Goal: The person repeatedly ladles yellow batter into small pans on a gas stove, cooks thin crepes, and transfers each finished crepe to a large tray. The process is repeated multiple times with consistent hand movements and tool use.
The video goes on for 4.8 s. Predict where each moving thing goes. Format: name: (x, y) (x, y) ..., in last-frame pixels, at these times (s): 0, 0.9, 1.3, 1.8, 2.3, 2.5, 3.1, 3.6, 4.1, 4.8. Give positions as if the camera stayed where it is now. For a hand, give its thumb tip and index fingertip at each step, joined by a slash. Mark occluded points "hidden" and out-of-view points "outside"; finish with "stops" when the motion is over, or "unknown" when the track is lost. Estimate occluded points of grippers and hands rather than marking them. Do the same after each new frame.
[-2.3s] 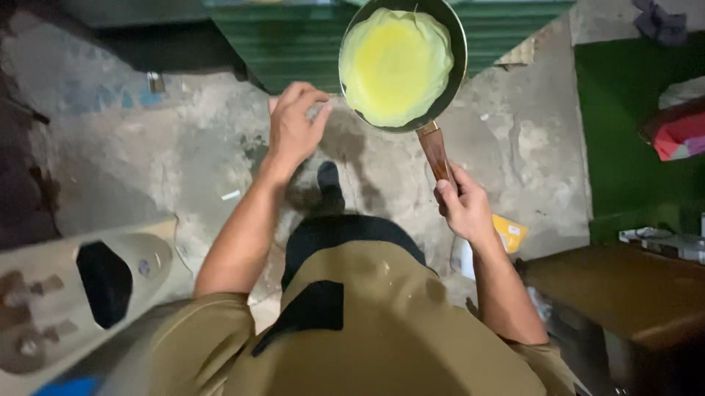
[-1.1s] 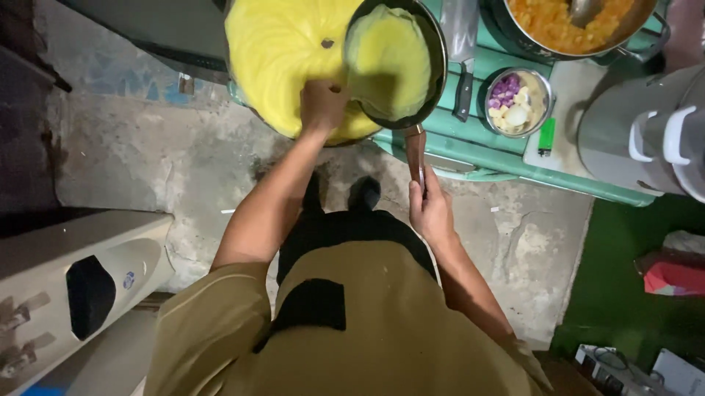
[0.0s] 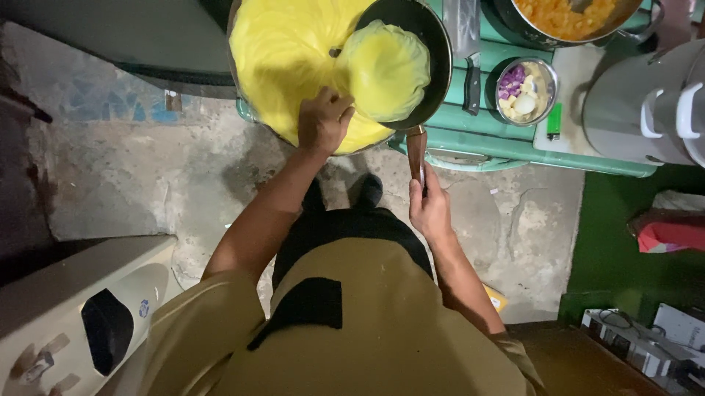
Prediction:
small black frying pan with wooden handle: (399, 64) (404, 60) (420, 50) (432, 44) (448, 35) (455, 30) (501, 29) (525, 54) (512, 85) (520, 92)
thin yellow crepe: (383, 72) (389, 69) (390, 68) (393, 68) (397, 69) (398, 66) (395, 66) (392, 67) (390, 63) (397, 60)
left hand: (353, 111)/(352, 98) (364, 116)/(364, 105) (364, 119)/(364, 105) (359, 39)/(358, 40) (358, 35)/(354, 38) (359, 31)/(356, 34) (396, 27)/(399, 28) (402, 13)/(399, 1) (421, 21)/(420, 21) (432, 16)/outside
right hand: (414, 182)/(424, 160) (418, 180)/(431, 157) (432, 169)/(443, 148) (441, 162)/(454, 142) (455, 150)/(467, 130) (459, 146)/(473, 126) (485, 153)/(503, 133) (482, 177)/(490, 161) (460, 201)/(471, 187) (465, 208)/(475, 193)

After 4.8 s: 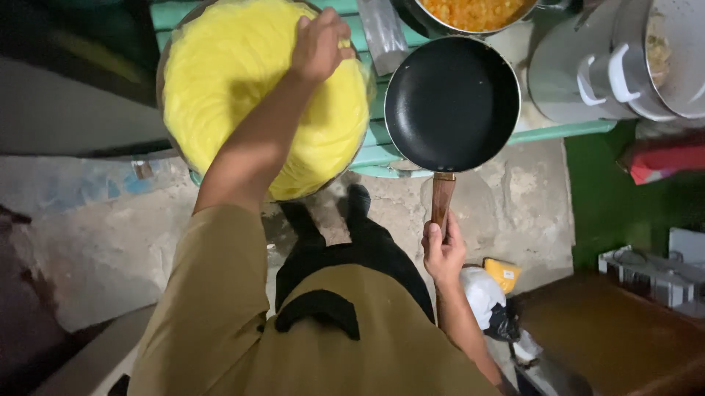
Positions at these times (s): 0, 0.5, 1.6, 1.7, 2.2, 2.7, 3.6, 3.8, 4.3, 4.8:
small black frying pan with wooden handle: (453, 105) (280, 101) outside outside outside outside outside outside outside outside
left hand: (351, 51)/(346, 36) (332, 220)/(334, 220) outside outside outside outside outside outside outside outside
right hand: (433, 227)/(440, 208) (398, 176)/(378, 171) outside outside outside outside outside outside outside outside

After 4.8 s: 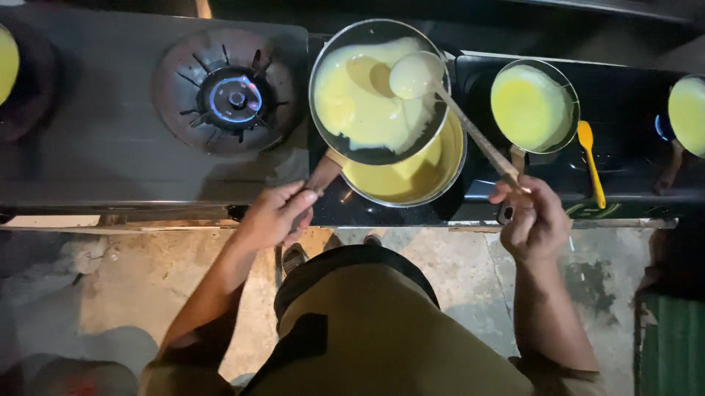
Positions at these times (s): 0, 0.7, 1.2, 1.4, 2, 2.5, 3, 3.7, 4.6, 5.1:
small black frying pan with wooden handle: (380, 92) (384, 122) (379, 99) (371, 99) (406, 96) (364, 99) (256, 86) (230, 85) stops
metal ladle: (454, 112) (456, 112) (455, 127) (455, 133) (468, 104) (425, 117) (416, 146) (391, 140) (426, 142) (407, 160)
left hand: (312, 193)/(319, 202) (303, 195)/(316, 211) (312, 181)/(300, 190) (313, 154)/(288, 179) (331, 197)/(340, 185) (287, 158)/(276, 179) (197, 182)/(205, 174) (168, 159)/(146, 134) (367, 203)/(368, 190) (358, 217)/(366, 191)
right hand: (528, 196)/(523, 176) (528, 200)/(527, 179) (516, 210)/(518, 193) (506, 212)/(507, 199) (528, 203)/(529, 184) (477, 197)/(481, 180) (463, 200)/(459, 190) (412, 178)/(413, 156) (445, 168)/(448, 143) (433, 172)/(428, 160)

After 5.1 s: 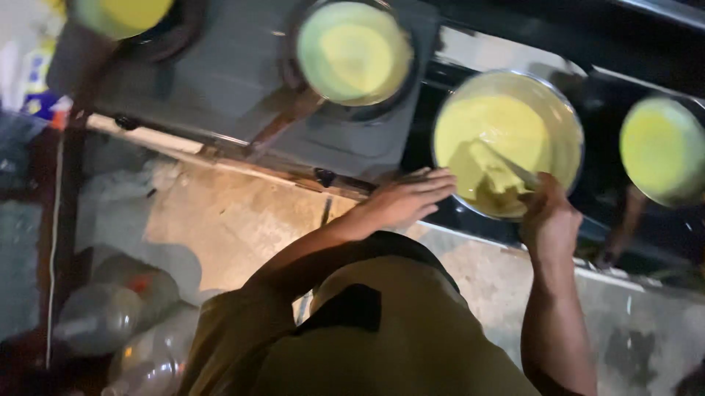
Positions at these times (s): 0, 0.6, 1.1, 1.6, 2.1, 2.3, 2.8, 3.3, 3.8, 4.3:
small black frying pan with wooden handle: (666, 151) (666, 151) (666, 151) (666, 151) (670, 147) (672, 150) (656, 367) outside outside outside
thin yellow crepe: (663, 150) (663, 150) (663, 150) (663, 150) (663, 150) (665, 149) (646, 360) outside outside outside
metal ladle: (510, 166) (502, 194) (501, 202) (508, 206) (510, 204) (510, 204) (510, 204) hidden hidden hidden
left hand: (436, 210)/(453, 186) (408, 225)/(413, 179) (361, 250)/(333, 210) (406, 258)/(389, 232) (494, 284)/(499, 269) (477, 292)/(481, 278) (517, 343)/(521, 333) outside/(661, 395) outside outside
right hand: (538, 186)/(536, 173) (530, 214)/(533, 204) (524, 226)/(528, 217) (522, 243)/(539, 216) (630, 251)/(605, 237) (626, 235)/(611, 228) outside outside outside outside

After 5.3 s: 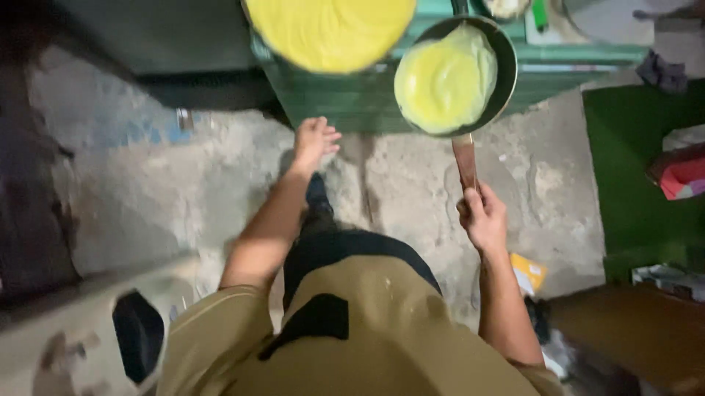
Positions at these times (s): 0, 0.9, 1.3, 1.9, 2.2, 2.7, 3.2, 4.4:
small black frying pan with wooden handle: (456, 77) outside outside outside outside outside outside outside
thin yellow crepe: (445, 81) outside outside outside outside outside outside outside
large round tray of yellow crepes: (328, 11) outside outside stops
left hand: (323, 124)/(326, 126) (274, 38)/(269, 50) outside outside/(326, 11) (331, 1)/(319, 15) (329, 0)/(319, 8) outside outside
right hand: (469, 194)/(462, 188) (451, 75)/(446, 73) (424, 80)/(421, 77) (404, 78)/(405, 70) (402, 75)/(408, 67) (403, 76)/(408, 64) (402, 79)/(408, 67) (430, 71)/(438, 60)

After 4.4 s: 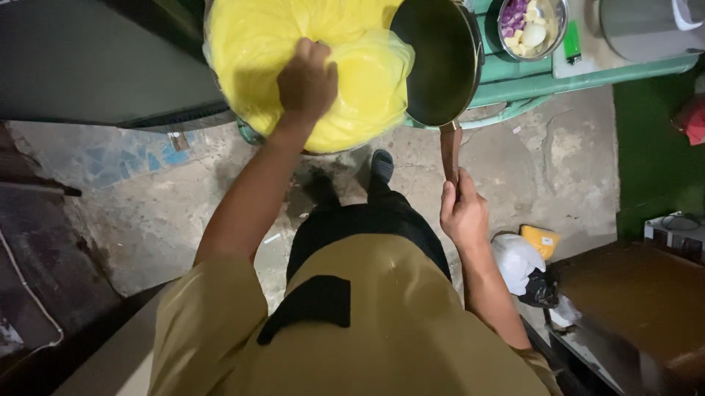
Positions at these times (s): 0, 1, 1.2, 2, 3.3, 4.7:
small black frying pan with wooden handle: (434, 59) (525, 59) (511, 78) (513, 199) outside outside
left hand: (332, 64)/(327, 55) (405, 77)/(403, 81) (411, 71)/(414, 71) (464, 128)/(445, 128) outside outside
right hand: (449, 183)/(456, 167) (499, 190)/(502, 174) (477, 201)/(484, 187) (414, 277)/(422, 263) outside outside

